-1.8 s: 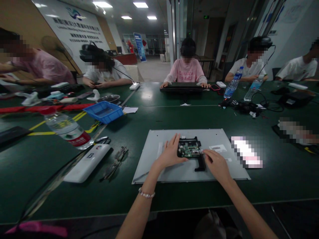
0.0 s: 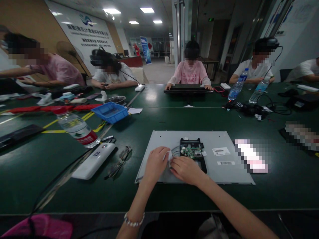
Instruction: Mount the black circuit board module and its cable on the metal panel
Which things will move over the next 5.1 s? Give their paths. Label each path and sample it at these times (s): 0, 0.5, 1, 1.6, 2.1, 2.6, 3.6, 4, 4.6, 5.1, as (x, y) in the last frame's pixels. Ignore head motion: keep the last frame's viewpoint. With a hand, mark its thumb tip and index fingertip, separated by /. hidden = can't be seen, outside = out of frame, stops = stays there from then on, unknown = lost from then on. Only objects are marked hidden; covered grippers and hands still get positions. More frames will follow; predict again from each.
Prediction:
long white tape strip: (170, 156) (170, 155) (170, 156) (169, 158) (170, 157) (169, 154) hidden hidden (178, 144) (162, 145)
small white tape piece: (204, 153) (204, 153) (204, 153) (204, 153) (206, 153) (207, 154) (211, 151) stops
left hand: (168, 153)/(172, 150) (169, 159)/(171, 150) (170, 161)/(170, 149) (168, 160)/(171, 150) (172, 169)/(175, 164) (166, 160)/(170, 158) (184, 143)/(184, 142) (185, 139)/(186, 140) (179, 142)/(179, 136) (164, 156)/(165, 145)
right hand: (172, 170)/(171, 167) (172, 179)/(169, 168) (173, 177)/(173, 177) (186, 161)/(182, 161) (193, 157)/(188, 157) (203, 149)/(199, 147) (216, 154)/(210, 151) stops

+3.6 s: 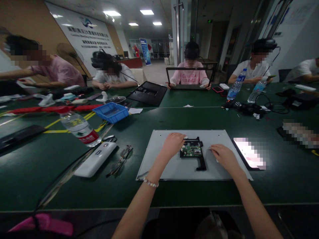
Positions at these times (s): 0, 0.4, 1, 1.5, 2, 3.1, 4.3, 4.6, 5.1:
long white tape strip: hidden hidden (177, 142) (162, 143) (163, 142) (160, 144) stops
left hand: (183, 141)/(184, 140) (185, 137)/(185, 138) (178, 140)/(179, 134) (164, 154)/(164, 143) (167, 150)/(168, 140) (184, 158)/(182, 133) (183, 159)/(181, 134) stops
right hand: (214, 151)/(209, 148) (216, 152)/(209, 148) (215, 151)/(209, 147) (215, 152)/(209, 148) (212, 152)/(210, 148) (212, 151)/(210, 148) (206, 144)/(203, 141) (190, 135)/(188, 134) (190, 133)/(190, 135)

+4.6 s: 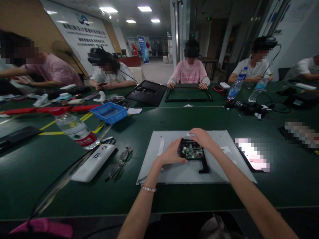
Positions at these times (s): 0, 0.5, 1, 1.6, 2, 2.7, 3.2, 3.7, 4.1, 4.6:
left hand: (186, 162)/(183, 137) (187, 163)/(183, 137) (186, 163)/(183, 136) (186, 163)/(182, 136) (187, 163)/(183, 137) (186, 163)/(183, 137) (187, 163)/(183, 137) (186, 163)/(183, 136) (191, 161)/(196, 143) (196, 160)/(202, 153)
right hand: (192, 136)/(190, 135) (192, 134)/(191, 136) (193, 136)/(192, 136) (188, 139)/(187, 140) (189, 137)/(187, 137) (190, 140)/(187, 140) (189, 139)/(186, 140) (201, 139)/(197, 137) (219, 156)/(215, 150) (214, 153)/(211, 152)

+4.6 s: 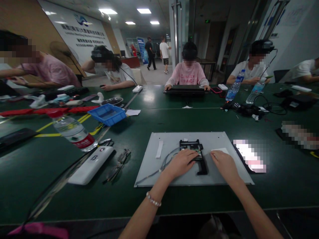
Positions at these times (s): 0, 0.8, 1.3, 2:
small white tape piece: (211, 153) (202, 155) (205, 155) (205, 156)
left hand: (195, 162)/(201, 155) (195, 164)/(201, 156) (182, 148)/(186, 143) (161, 144)/(164, 142)
right hand: (212, 155)/(209, 154) (208, 160)/(202, 155) (210, 160)/(205, 155) (211, 161)/(205, 156)

